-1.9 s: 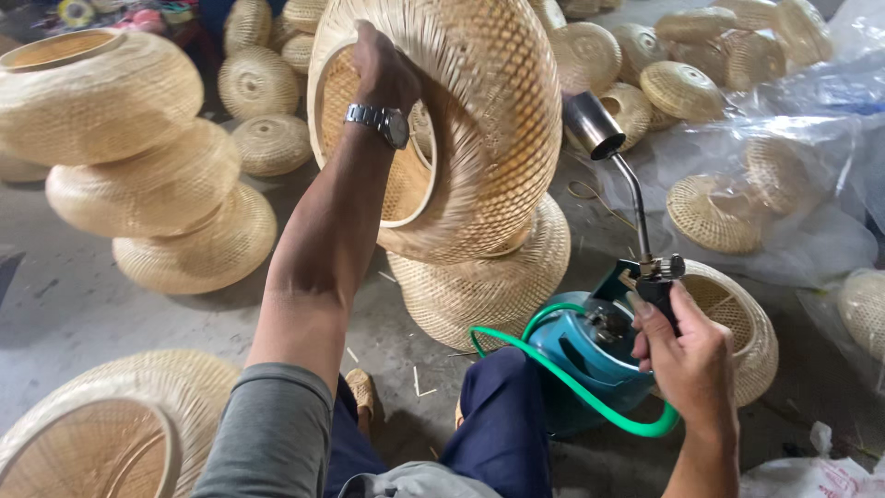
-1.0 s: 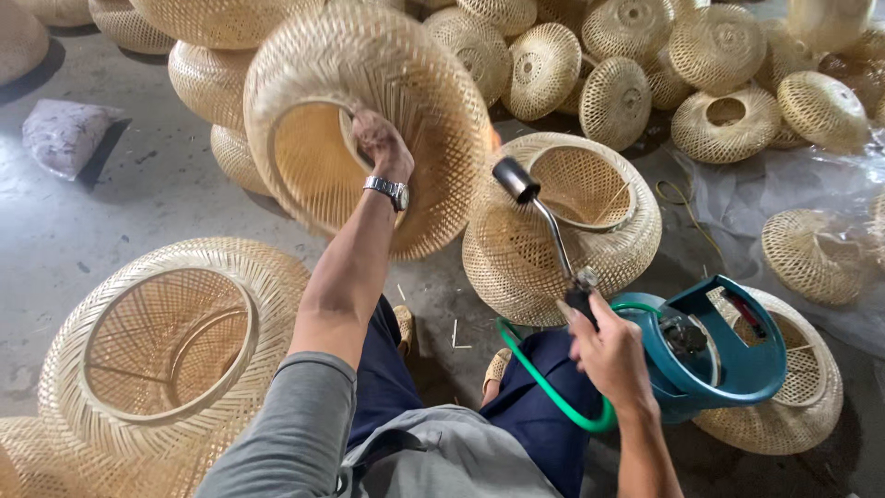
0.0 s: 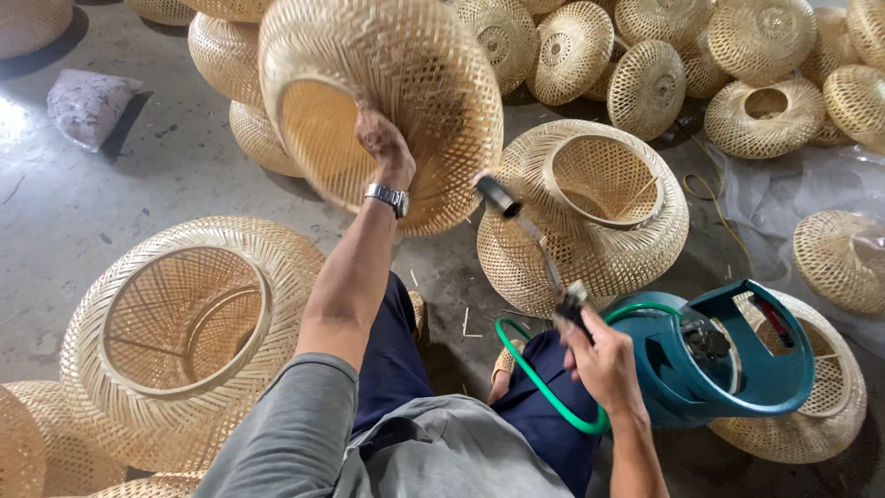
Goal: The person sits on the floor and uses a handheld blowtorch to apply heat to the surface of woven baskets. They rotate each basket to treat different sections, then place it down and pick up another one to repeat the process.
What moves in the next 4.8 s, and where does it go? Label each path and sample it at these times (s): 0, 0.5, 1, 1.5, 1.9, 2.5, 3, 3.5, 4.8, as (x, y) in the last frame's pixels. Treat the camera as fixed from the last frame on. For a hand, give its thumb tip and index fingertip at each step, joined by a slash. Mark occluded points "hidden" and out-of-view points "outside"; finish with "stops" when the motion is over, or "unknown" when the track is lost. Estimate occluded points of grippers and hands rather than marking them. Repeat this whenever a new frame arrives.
round woven bamboo basket: (380, 108) (383, 82) (367, 75) (375, 133) (396, 157) (404, 145) (403, 143) (377, 134) (367, 124)
gas blowtorch with green hose: (549, 263) (556, 239) (668, 193) (552, 238) (550, 235) (548, 225) (555, 220) (542, 212) (544, 200)
left hand: (355, 103)/(376, 103) (359, 98)/(385, 96) (345, 112)/(370, 107) (358, 120)/(371, 122) (368, 130)/(381, 131) (373, 135)/(389, 138) (354, 131)/(378, 136) (354, 142)/(378, 144) (335, 156)/(361, 160)
right hand: (563, 323)/(561, 312) (569, 310)/(567, 289) (649, 284)/(641, 273) (575, 300)/(580, 280) (565, 289)/(566, 282) (563, 279)/(561, 279) (572, 284)/(570, 287) (553, 276)/(556, 283) (567, 261)/(564, 266)

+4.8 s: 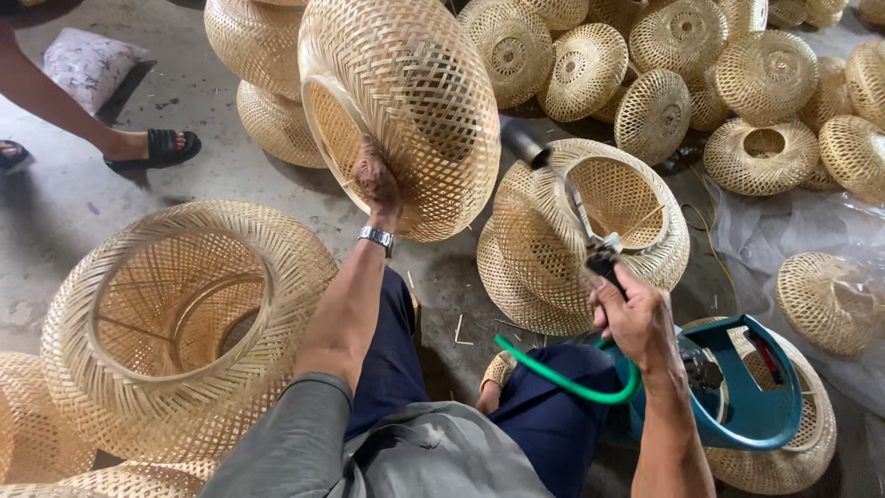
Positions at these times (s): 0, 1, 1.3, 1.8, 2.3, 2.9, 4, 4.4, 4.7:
round woven bamboo basket: (400, 113) (454, 135) (490, 166) (516, 209) (490, 213) (494, 225) (470, 173) (478, 125) (492, 104)
gas blowtorch with green hose: (578, 214) (649, 181) (721, 162) (865, 176) outside (863, 190) (822, 233) (781, 262) (753, 290)
left hand: (363, 142)/(388, 149) (402, 164)/(411, 188) (413, 173)/(420, 194) (426, 154)/(423, 182) (413, 187)/(424, 198) (411, 205)/(428, 209) (403, 227)/(423, 215) (410, 181)/(433, 165) (417, 166)/(437, 145)
right hand: (596, 279)/(590, 283) (701, 256)/(684, 243) (791, 234)/(774, 242) outside outside outside outside/(870, 296) (841, 325)/(817, 312) (812, 354)/(787, 363)

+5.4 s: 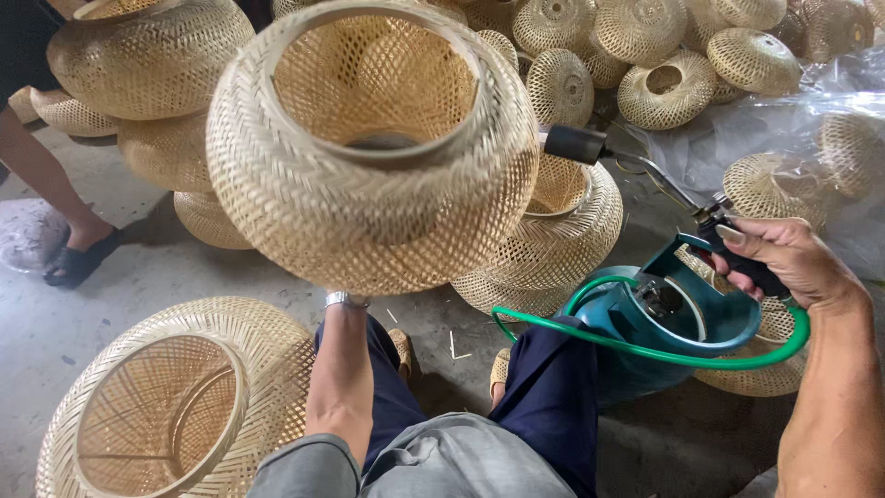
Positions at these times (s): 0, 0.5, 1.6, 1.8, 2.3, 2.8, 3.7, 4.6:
round woven bamboo basket: (373, 145) (360, 158) (411, 186) (400, 180) (383, 164) (384, 170) (386, 209) (333, 156)
gas blowtorch with green hose: (675, 191) (664, 175) (616, 110) (598, 138) (562, 110) (580, 58) (664, 76) (642, 197)
left hand: (333, 212)/(347, 192) (310, 217)/(330, 200) (320, 215)/(346, 205) (320, 214)/(337, 202) (306, 196)/(312, 172) (303, 201)/(302, 174) (307, 222)/(322, 215) (307, 233)/(318, 230)
right hand: (729, 236)/(712, 246) (709, 218)/(695, 231) (693, 147)/(680, 165) (664, 177)/(658, 197) (636, 156)/(628, 166) (634, 85)/(632, 102) (740, 96)/(733, 120) (705, 223)/(692, 236)

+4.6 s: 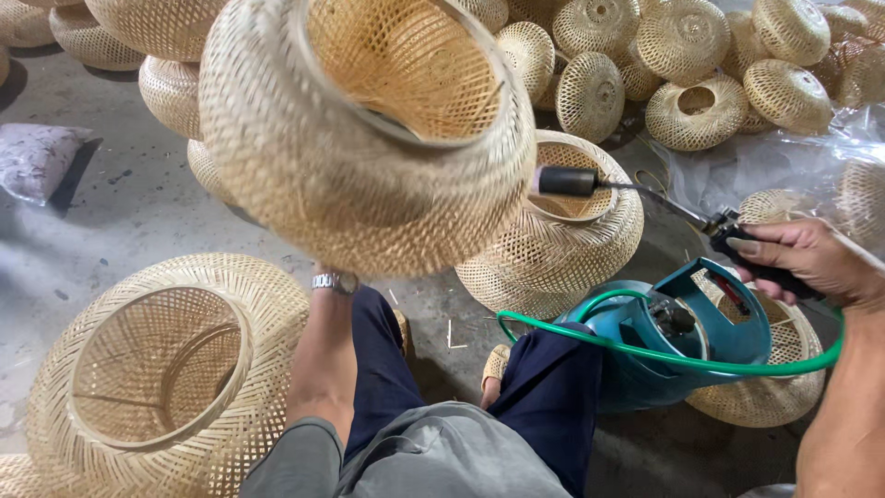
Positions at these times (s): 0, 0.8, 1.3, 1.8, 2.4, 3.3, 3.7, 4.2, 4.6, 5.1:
round woven bamboo basket: (368, 125) (384, 118) (400, 120) (407, 138) (428, 139) (438, 204) (420, 171) (395, 110) (405, 109) (418, 118)
gas blowtorch with green hose: (680, 210) (620, 192) (609, 170) (626, 103) (624, 162) (759, 130) (769, 167) (689, 231) (644, 229) (609, 215)
left hand: (330, 199)/(342, 198) (349, 170)/(346, 154) (327, 160)/(322, 130) (327, 167)/(331, 140) (348, 157)/(344, 130) (347, 188)/(366, 174) (345, 200)/(362, 184) (347, 190)/(358, 172) (332, 159)/(335, 136) (363, 157)/(351, 135)
right hand: (743, 245)/(725, 257) (673, 239)/(668, 254) (664, 216)/(650, 228) (680, 151)/(668, 168) (689, 211)/(673, 203) (829, 174)/(809, 192) (837, 209)/(811, 223) (749, 280)/(732, 289) (693, 280)/(677, 282) (660, 264)/(644, 257)

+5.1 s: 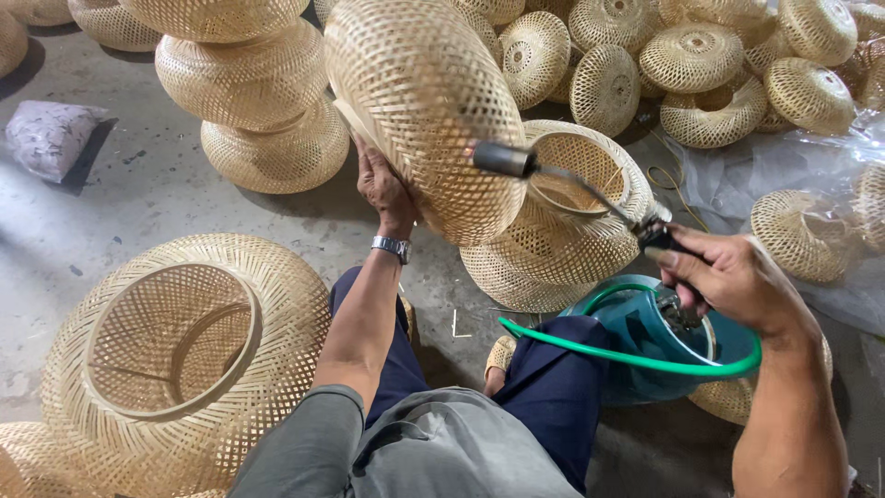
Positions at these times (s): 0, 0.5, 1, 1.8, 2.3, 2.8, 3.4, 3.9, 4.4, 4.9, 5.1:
round woven bamboo basket: (425, 113) (436, 114) (448, 155) (396, 120) (384, 109) (264, 204) (113, 323) (119, 318) (182, 317) stops
gas blowtorch with green hose: (613, 209) (653, 218) (694, 163) (631, 260) hidden hidden hidden hidden (665, 230) (675, 261) (659, 267)
left hand: (370, 152)/(359, 131) (364, 142)/(357, 116) (354, 155)/(372, 151) (318, 176)/(323, 157) (261, 108)/(251, 84) unknown
right hand: (663, 258)/(647, 251) (699, 274)/(684, 279) (746, 223)/(729, 238) (677, 317)/(670, 322) (583, 273)/(582, 278) (584, 264)/(585, 268) (574, 262)/(577, 264) (595, 250)/(598, 253) (638, 289)/(637, 292) (638, 316)/(634, 313) (627, 327)/(628, 311)

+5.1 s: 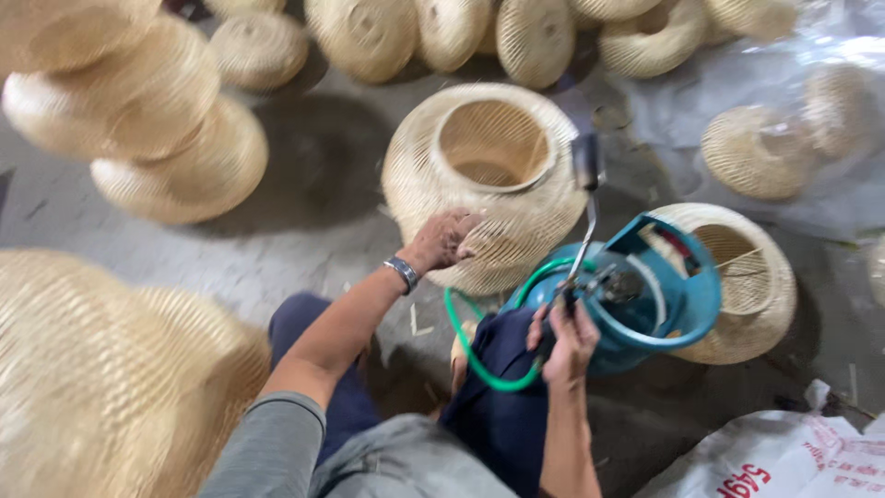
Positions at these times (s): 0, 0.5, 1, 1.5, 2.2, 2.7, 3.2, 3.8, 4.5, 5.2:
gas blowtorch with green hose: (584, 242) (604, 268) (615, 270) (602, 215) (573, 225) (585, 173) (560, 130) (491, 97) (442, 106) (376, 180)
round woven bamboo basket: (487, 173) (507, 191) (511, 203) (465, 194) (458, 190) stops
left hand: (473, 257)/(481, 214) (522, 205)/(515, 205) (513, 237)/(513, 219) (458, 271)/(473, 217) (415, 264)/(400, 222) (406, 262)/(384, 224) (428, 296)/(420, 242) (428, 297)/(424, 242) (426, 297)/(421, 242) (415, 305)/(417, 254)
right hand: (557, 307)/(559, 290) (569, 320)/(566, 310) (569, 293)/(563, 277) (605, 257)/(600, 269) (589, 253)/(597, 271) (597, 197)/(610, 216) (567, 147)/(580, 160) (493, 112)/(515, 122) (451, 122)/(469, 128) (399, 197)/(413, 198)

